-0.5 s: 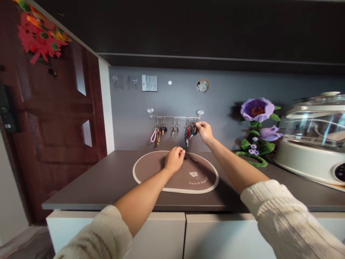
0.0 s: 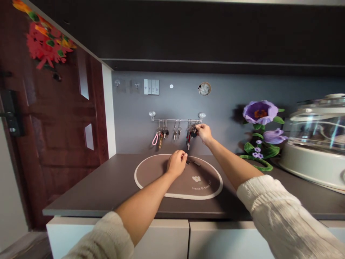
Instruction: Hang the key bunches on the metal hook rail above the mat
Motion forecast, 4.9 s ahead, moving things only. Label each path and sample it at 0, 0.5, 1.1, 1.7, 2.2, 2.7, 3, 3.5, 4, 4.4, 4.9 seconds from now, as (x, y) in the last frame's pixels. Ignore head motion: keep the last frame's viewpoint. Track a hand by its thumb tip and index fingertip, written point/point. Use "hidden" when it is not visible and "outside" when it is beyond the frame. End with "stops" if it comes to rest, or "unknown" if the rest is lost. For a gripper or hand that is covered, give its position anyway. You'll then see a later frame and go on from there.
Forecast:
small key bunch on metal ring: (191, 163) (191, 163) (191, 163) (191, 163) (191, 163) (185, 170) (187, 170) (190, 168) (190, 169) (189, 169) (191, 164)
left hand: (185, 154)/(186, 157) (185, 154)/(186, 156) (184, 153)/(185, 155) (177, 151)/(178, 152) (177, 155)/(179, 156) (178, 155)/(180, 157) (179, 156)/(180, 157) (183, 157)/(184, 157) (183, 157)/(185, 158) (183, 154)/(184, 156) (185, 154)/(186, 155)
right hand: (195, 126)/(195, 128) (195, 126)/(194, 128) (194, 130)/(194, 131) (196, 138)/(195, 137) (189, 160)/(186, 160) (187, 162)/(184, 162) (188, 160)/(187, 161) (190, 155)/(189, 156) (188, 155)/(185, 155) (186, 156)/(186, 157) (189, 151)/(190, 152)

